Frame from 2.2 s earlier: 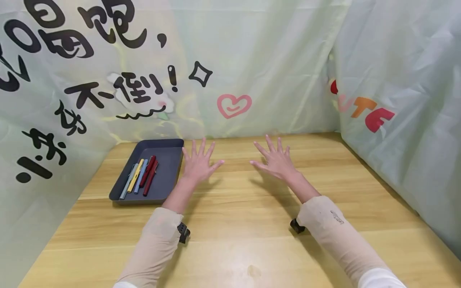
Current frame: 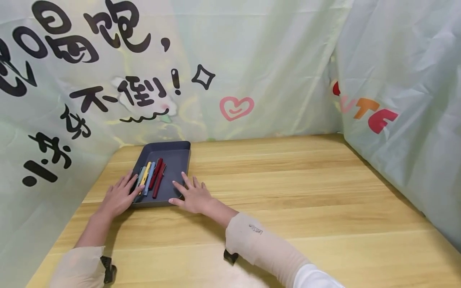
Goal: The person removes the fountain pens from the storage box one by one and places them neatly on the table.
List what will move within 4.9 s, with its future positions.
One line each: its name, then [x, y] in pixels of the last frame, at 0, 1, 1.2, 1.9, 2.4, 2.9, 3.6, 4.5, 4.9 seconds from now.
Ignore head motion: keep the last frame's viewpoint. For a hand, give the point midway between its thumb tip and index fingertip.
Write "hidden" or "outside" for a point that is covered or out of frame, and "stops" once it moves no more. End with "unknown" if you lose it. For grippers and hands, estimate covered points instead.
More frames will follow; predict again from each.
dark gray storage tray: [161, 173] [177, 173] [182, 173] [192, 173] [197, 173] [203, 173] hidden [224, 177] [227, 178]
red fountain pen: [158, 181] [175, 181] [179, 181] [190, 181] [196, 181] [202, 181] hidden [221, 184] [225, 185]
red fountain pen: [156, 174] [171, 175] [175, 175] [185, 174] [191, 174] [197, 174] hidden [216, 177] [219, 178]
left hand: [141, 181] [161, 183] [165, 183] [175, 182] unknown

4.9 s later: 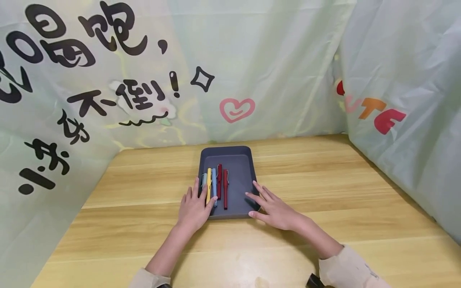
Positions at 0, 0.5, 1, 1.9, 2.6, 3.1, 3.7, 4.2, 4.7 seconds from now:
left hand: [214, 193] [217, 195] [217, 195] [215, 183] stops

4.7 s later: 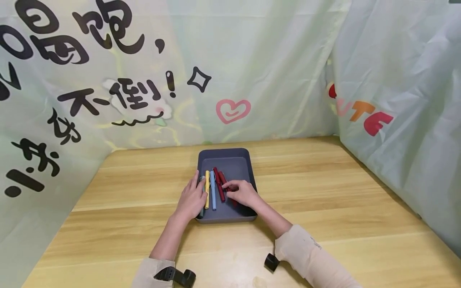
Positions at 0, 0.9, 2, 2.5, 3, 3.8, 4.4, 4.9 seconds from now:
red fountain pen: [228, 189] [226, 188] [236, 177] [246, 173] [258, 171] [272, 172] [271, 176] [268, 179]
right hand: [229, 192] [227, 192] [236, 181] [246, 178] [259, 175] [274, 175] [273, 179] [271, 181]

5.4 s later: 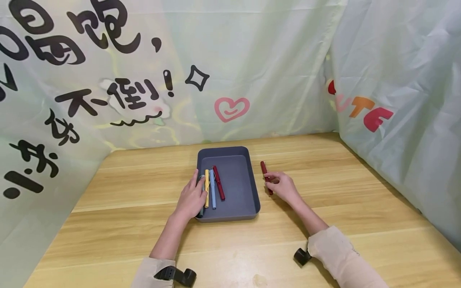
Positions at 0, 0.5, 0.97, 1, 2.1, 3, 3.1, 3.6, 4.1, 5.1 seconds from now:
right hand: [269, 181] [269, 182] [269, 182] [268, 182] [269, 179] [250, 176] [245, 177] [224, 181] [218, 185] [223, 185]

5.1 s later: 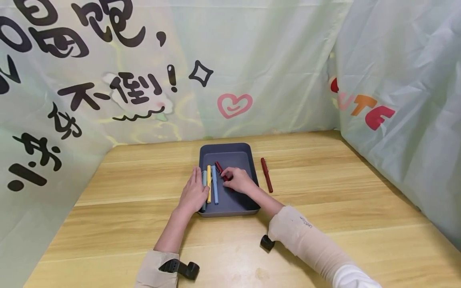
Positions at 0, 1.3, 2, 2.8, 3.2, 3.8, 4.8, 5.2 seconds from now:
red fountain pen: [224, 175] [227, 178] [228, 176] [245, 169] [258, 167] [270, 165] [276, 172] [276, 172]
right hand: [225, 181] [229, 182] [231, 180] [249, 174] [262, 171] [274, 169] [280, 174] [281, 174]

